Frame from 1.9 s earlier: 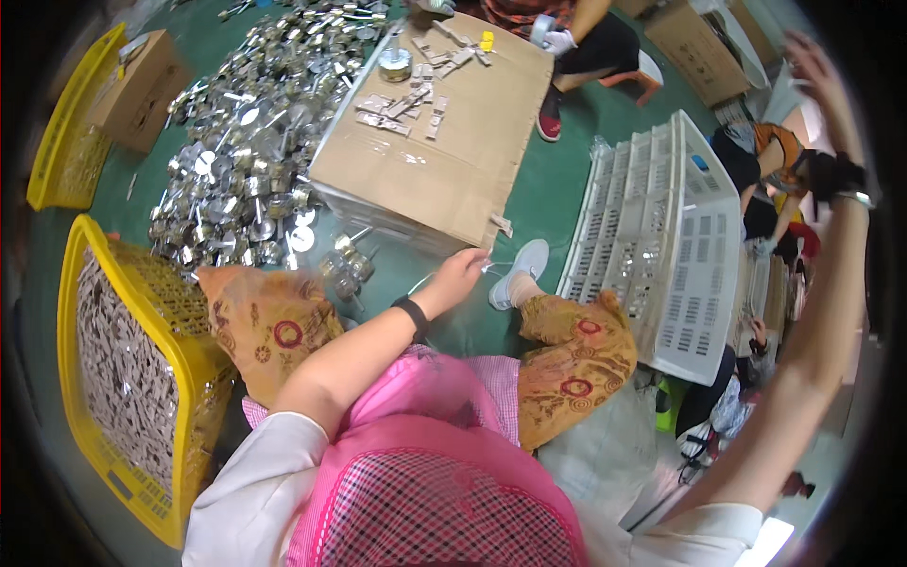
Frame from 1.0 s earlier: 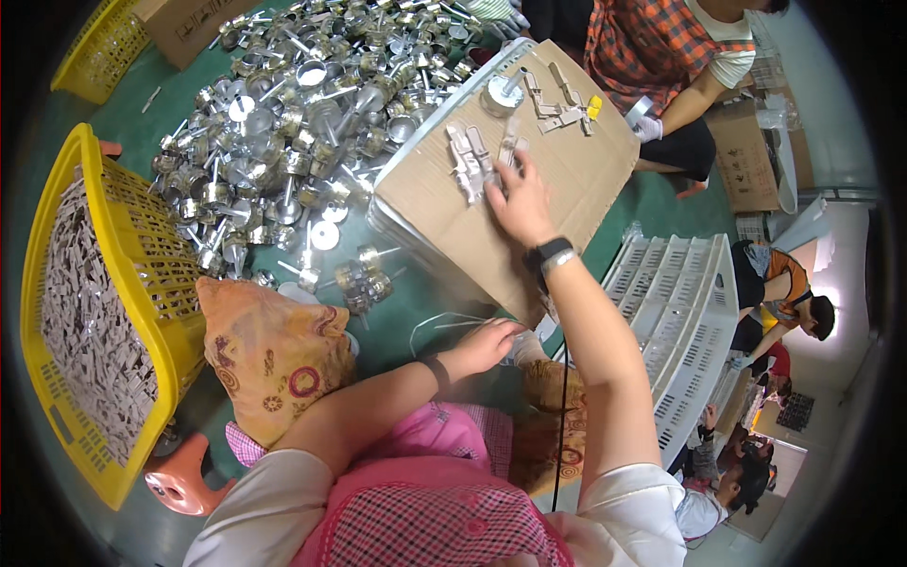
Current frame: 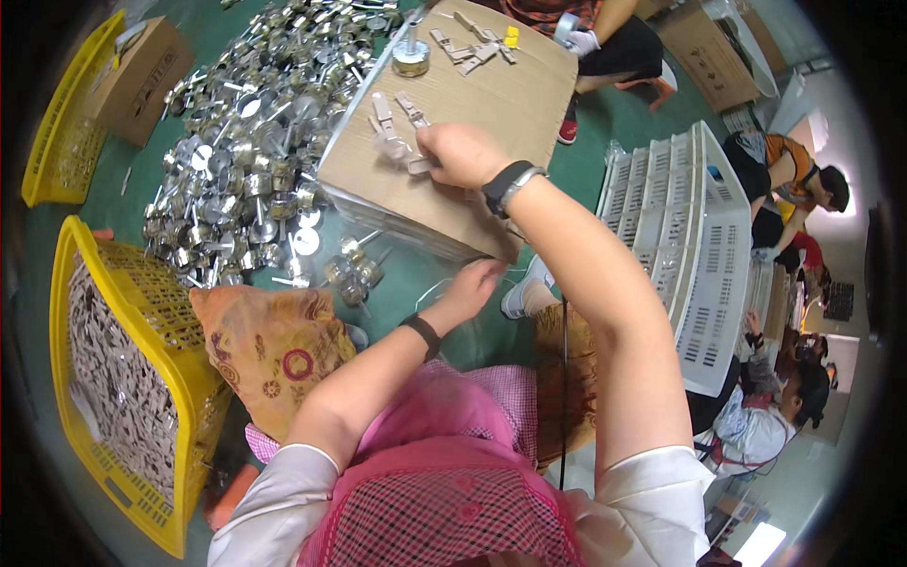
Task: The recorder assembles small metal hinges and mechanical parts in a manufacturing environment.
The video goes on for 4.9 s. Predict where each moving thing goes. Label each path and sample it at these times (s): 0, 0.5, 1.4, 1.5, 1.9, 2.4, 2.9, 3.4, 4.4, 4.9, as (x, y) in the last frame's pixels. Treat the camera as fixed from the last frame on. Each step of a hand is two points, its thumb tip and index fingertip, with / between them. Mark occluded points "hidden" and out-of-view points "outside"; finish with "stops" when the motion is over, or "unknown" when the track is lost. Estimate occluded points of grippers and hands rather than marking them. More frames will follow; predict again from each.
small metal hinge: (421, 159) (570, 212) (528, 210) (528, 211) (525, 211) (522, 211) hidden hidden (527, 222) (527, 222)
small metal hinge: hidden (462, 170) (462, 170) (462, 170) (462, 170) (462, 170) (462, 170) (485, 159) (531, 198) (528, 200)
right hand: (436, 164)/(428, 152) (582, 211)/(583, 203) (537, 220)/(533, 217) (537, 220)/(533, 217) (535, 221)/(532, 219) (533, 219)/(531, 216) (482, 180)/(492, 169) (483, 152)/(488, 142) (544, 205)/(540, 204) (541, 207)/(537, 207)

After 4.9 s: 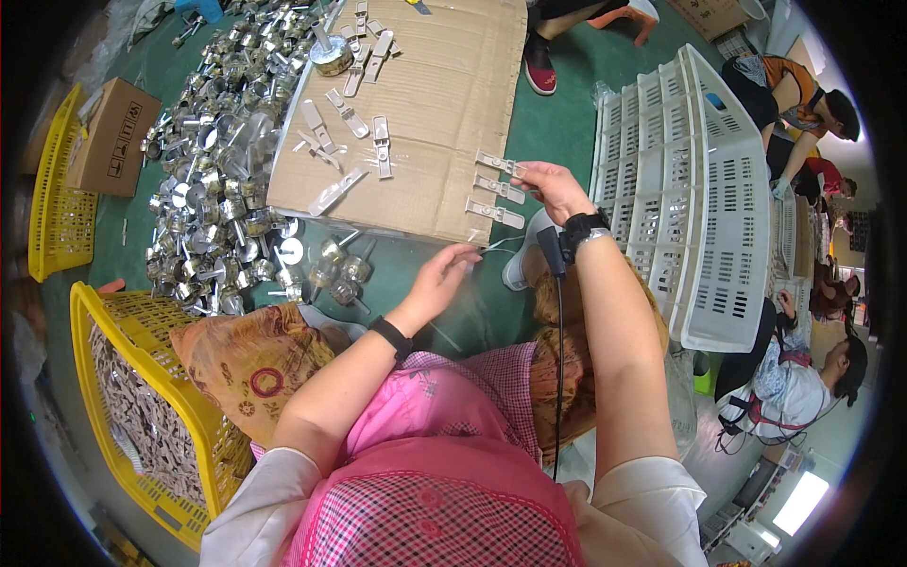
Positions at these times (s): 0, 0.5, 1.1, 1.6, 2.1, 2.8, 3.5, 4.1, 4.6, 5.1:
small metal hinge: (381, 147) (381, 147) (381, 147) (380, 136) (552, 138) (507, 135) (503, 140) (504, 136) (506, 136) (510, 132)
right hand: (517, 169)/(514, 169) (514, 170)/(512, 169) (484, 145)/(486, 126) (389, 143)/(402, 115) (553, 137)/(564, 128) (530, 136)/(528, 134) (522, 146)/(519, 143) (523, 141)/(519, 140) (524, 141)/(520, 140) (531, 136)/(530, 134)

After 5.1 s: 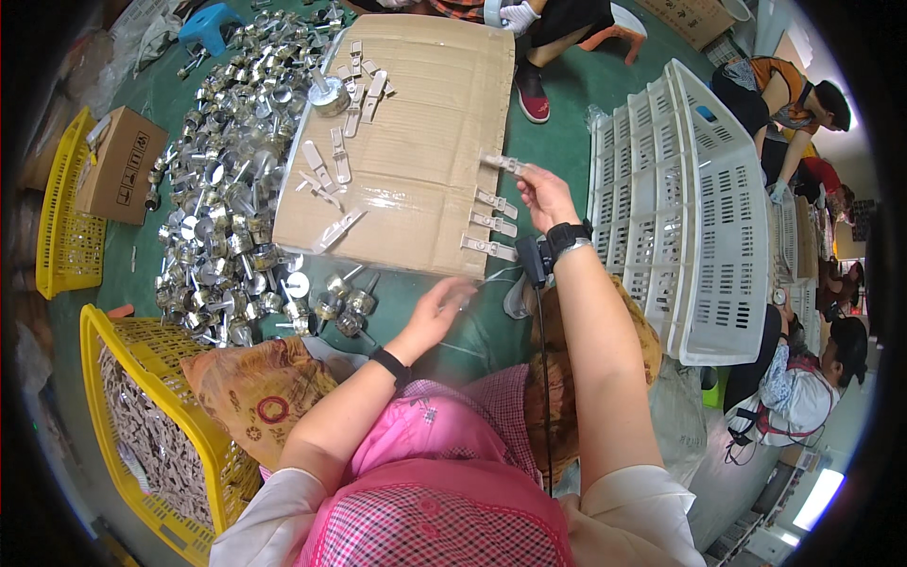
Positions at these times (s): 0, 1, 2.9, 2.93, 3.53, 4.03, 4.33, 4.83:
small metal hinge: (505, 164) (533, 105) (511, 158) (510, 159) (504, 152) (505, 161) (502, 166) (500, 172)
right hand: (525, 167)/(524, 165) (548, 123)/(542, 127) (532, 164)/(530, 169) (531, 165)/(530, 170) (521, 158)/(520, 167) (524, 166)/(523, 173) (520, 172)/(521, 178) (518, 177)/(519, 184)

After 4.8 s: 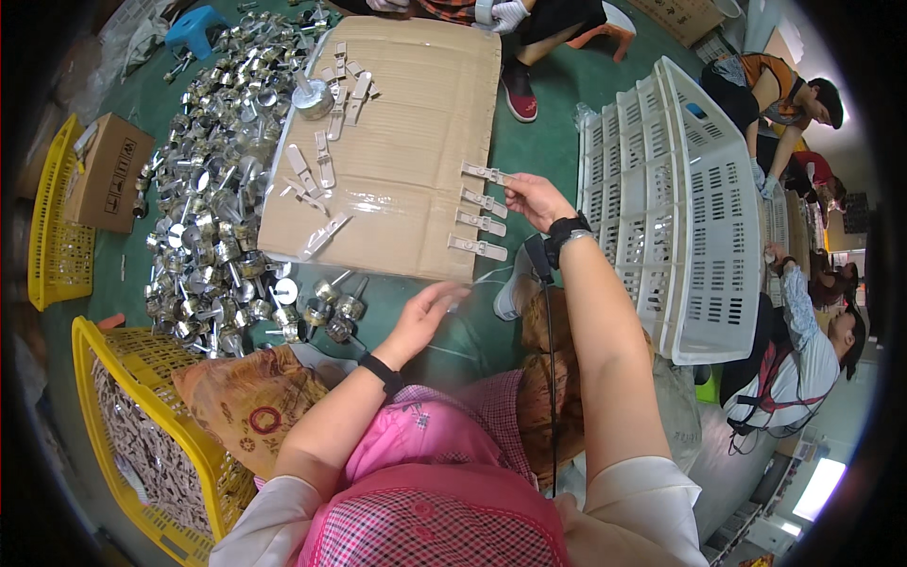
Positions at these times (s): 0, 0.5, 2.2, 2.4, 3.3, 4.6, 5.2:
small metal hinge: (327, 234) (327, 234) (487, 124) (511, 152) hidden (485, 154) hidden
right hand: (504, 178)/(506, 186) (499, 180)/(502, 188) (490, 131)/(480, 122) (531, 157)/(526, 156) unknown

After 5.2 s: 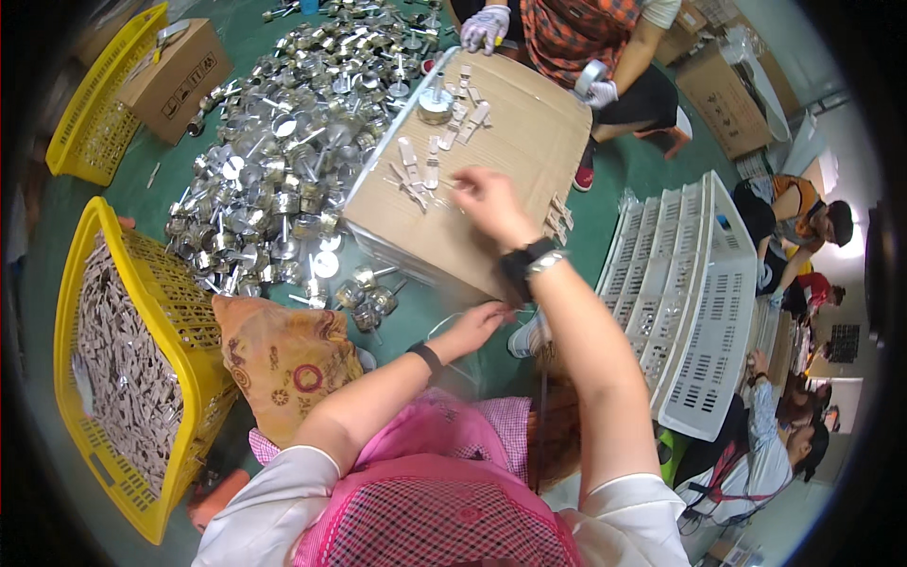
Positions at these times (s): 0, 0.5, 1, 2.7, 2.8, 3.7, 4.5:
small metal hinge: (408, 187) (430, 187) (655, 201) (564, 191) (563, 192) (565, 196) hidden
round metal part with shaft: (435, 105) (435, 105) (435, 105) (435, 105) (435, 105) (435, 105) (460, 92)
right hand: (461, 190)/(463, 178) (451, 187)/(456, 174) (651, 199)/(648, 185) (571, 200)/(567, 197) (570, 200)/(566, 197) (574, 202)/(576, 200) (451, 113)/(480, 91)

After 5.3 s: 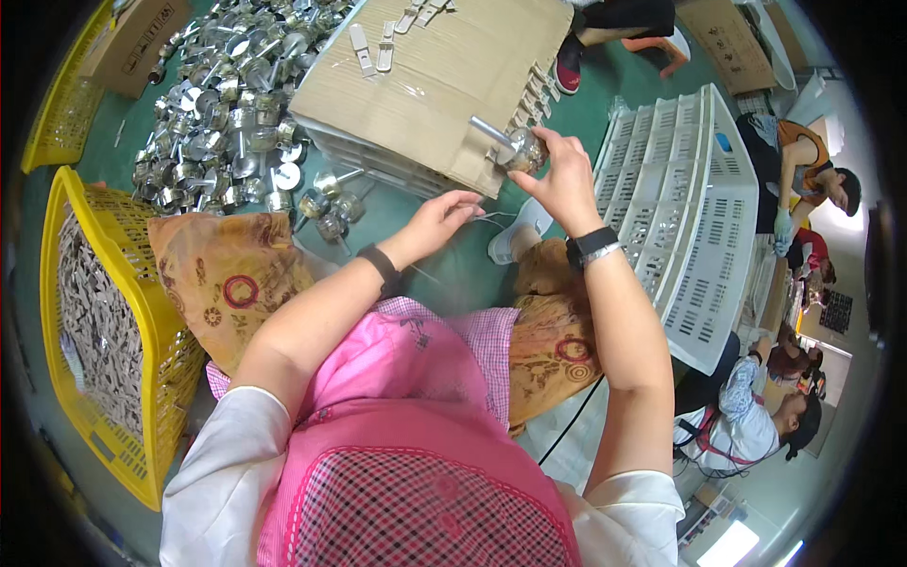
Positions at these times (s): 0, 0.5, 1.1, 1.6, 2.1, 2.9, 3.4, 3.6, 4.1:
clear plastic bag with thin white strip: (461, 248) (464, 249) (460, 248) (457, 243) (457, 246) (457, 247) (459, 242) (461, 241) (471, 222)
left hand: (470, 211)/(479, 201) (474, 212)/(484, 201) (479, 213)/(488, 209) (478, 197)/(487, 201) (480, 200)/(487, 208) (485, 204)/(488, 212) (490, 194)/(493, 206) (494, 192)/(496, 205) (501, 172)/(505, 180)
right hand: (520, 175)/(537, 133) (509, 174)/(526, 140) (507, 175)/(527, 138) (508, 159)/(530, 126) stops

